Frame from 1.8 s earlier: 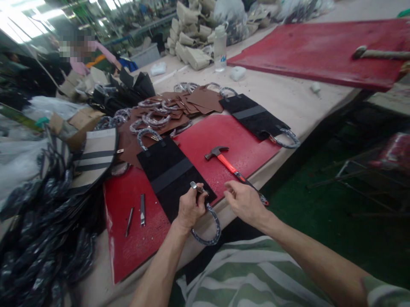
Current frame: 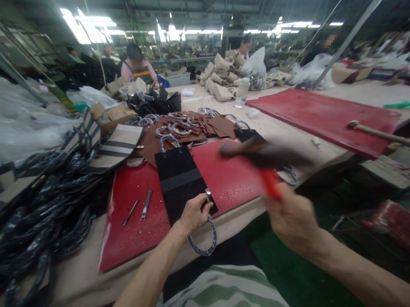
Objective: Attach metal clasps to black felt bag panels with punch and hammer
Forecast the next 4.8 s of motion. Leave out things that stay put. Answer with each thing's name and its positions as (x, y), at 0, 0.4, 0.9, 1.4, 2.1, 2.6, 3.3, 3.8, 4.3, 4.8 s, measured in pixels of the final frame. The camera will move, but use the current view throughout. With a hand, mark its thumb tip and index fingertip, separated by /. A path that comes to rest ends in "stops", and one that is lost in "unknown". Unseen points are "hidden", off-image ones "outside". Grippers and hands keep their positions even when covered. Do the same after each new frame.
orange-handled claw hammer: (272, 183) (238, 188) (233, 186) stops
two-pronged metal punch: (208, 195) (208, 196) (210, 196) (151, 190) (120, 213) stops
flat dark steel punch: (147, 205) (147, 205) (147, 205) (147, 205) (147, 205) (147, 205) (147, 205) (147, 205) (146, 198) (158, 200)
left hand: (209, 204)/(211, 202) (209, 204)/(211, 201) (211, 204)/(215, 202) (160, 194)/(159, 199) (174, 220)/(174, 216) (175, 225)/(182, 225) (177, 227)/(184, 222) (180, 230)/(185, 222) (149, 204)/(144, 205) (163, 201)/(159, 198)
right hand: (269, 189)/(272, 197) (242, 194)/(246, 199) (213, 209)/(208, 198) (213, 209)/(210, 198) (207, 207)/(202, 205) (212, 207)/(207, 212) (209, 212)/(205, 213) (201, 209)/(200, 205) stops

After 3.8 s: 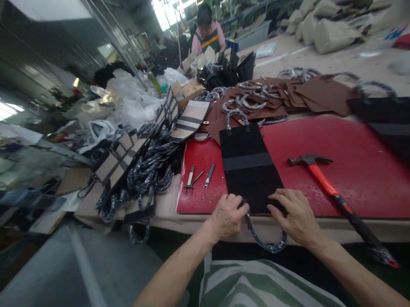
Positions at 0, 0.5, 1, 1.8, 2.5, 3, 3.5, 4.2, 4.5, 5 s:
orange-handled claw hammer: (331, 191) (331, 191) (331, 191) (331, 191) (331, 191) (327, 189) (335, 210) outside (318, 208) (331, 205)
flat dark steel punch: (209, 176) (210, 173) (223, 179) (240, 190) (246, 196) (248, 196) (254, 198) (255, 198) (255, 199) (250, 201)
left hand: (241, 214)/(247, 209) (213, 179)/(208, 179) (230, 182)/(224, 177) (249, 196)/(248, 193) (254, 200)/(257, 198) stops
right hand: (271, 204)/(270, 199) (271, 206)/(269, 200) (271, 206)/(269, 201) (271, 207)/(269, 201) (284, 205)/(282, 198) (326, 197)/(328, 191) (329, 202)/(330, 213) (400, 239)/(378, 246) (325, 217)/(333, 231) (272, 208)/(273, 189)

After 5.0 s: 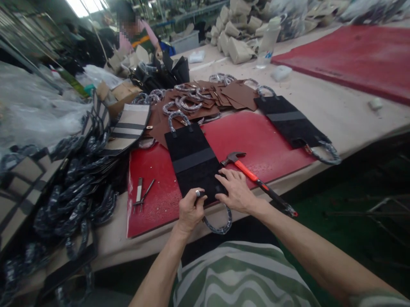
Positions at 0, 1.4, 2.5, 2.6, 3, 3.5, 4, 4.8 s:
orange-handled claw hammer: (252, 177) (252, 177) (251, 184) (255, 194) (279, 147) (239, 189) (246, 169) (252, 168)
flat dark steel punch: (199, 194) (198, 189) (205, 187) (206, 186) (207, 185) (208, 187) (207, 186) (162, 170)
left hand: (203, 195)/(205, 192) (204, 190)/(206, 187) (208, 191)/(210, 189) (208, 192)/(210, 188) (208, 191)/(211, 187) (208, 191)/(210, 187) (208, 191)/(210, 189) (162, 175)/(162, 179)
right hand: (218, 194)/(216, 176) (217, 194)/(216, 176) (251, 187)/(254, 187) (247, 189)/(250, 193) (254, 176)/(262, 188) (249, 197)/(257, 205) (246, 173)/(248, 172) (214, 196)/(211, 176)

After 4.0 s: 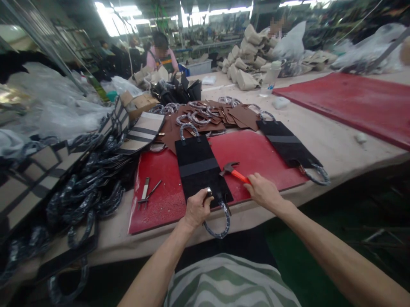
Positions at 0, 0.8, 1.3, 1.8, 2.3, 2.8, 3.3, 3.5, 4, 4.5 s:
orange-handled claw hammer: (245, 181) (250, 181) (250, 181) (250, 181) (250, 181) (250, 181) (250, 181) (249, 184) (259, 160) (307, 161)
flat dark steel punch: (209, 192) (169, 173) (169, 178) stops
thin round metal punch: (154, 188) (157, 186) (158, 185) (191, 185) (199, 187) (203, 188) (206, 189) (208, 192) stops
left hand: (210, 197)/(212, 195) (169, 177)/(167, 181) (156, 190)/(155, 193) (196, 185)/(190, 183) (203, 188)/(199, 187) (205, 191)/(203, 189) (206, 193)/(209, 192) (207, 197)/(211, 195) stops
right hand: (245, 184)/(246, 184) (214, 202)/(213, 184) (214, 205)/(213, 184) (214, 205)/(212, 184) (213, 205)/(212, 184) (213, 205)/(212, 184) (248, 183)/(249, 176) (256, 190)/(259, 190) (253, 184)/(258, 195) (260, 198)/(263, 208)

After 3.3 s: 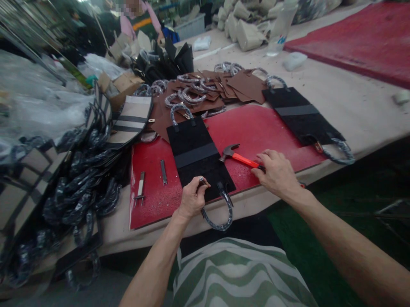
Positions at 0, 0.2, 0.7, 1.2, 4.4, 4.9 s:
orange-handled claw hammer: (255, 165) (254, 169) (266, 144) (340, 143) (245, 161) (245, 161)
thin round metal punch: (204, 181) (206, 185) (205, 184) (205, 186) (165, 186) (173, 179)
left hand: (205, 185)/(208, 184) (206, 189)/(211, 187) (206, 188)/(211, 187) (206, 188)/(210, 188) (168, 185)/(170, 186) (174, 183)/(174, 180)
right hand: (252, 169)/(254, 160) (262, 176)/(266, 175) (257, 178)/(265, 190) (267, 197)/(271, 207) unknown

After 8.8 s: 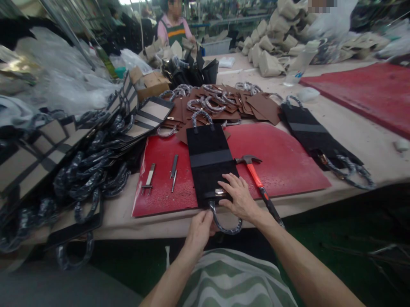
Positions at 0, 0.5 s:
left hand: (215, 208)/(216, 216) (163, 183)/(163, 185)

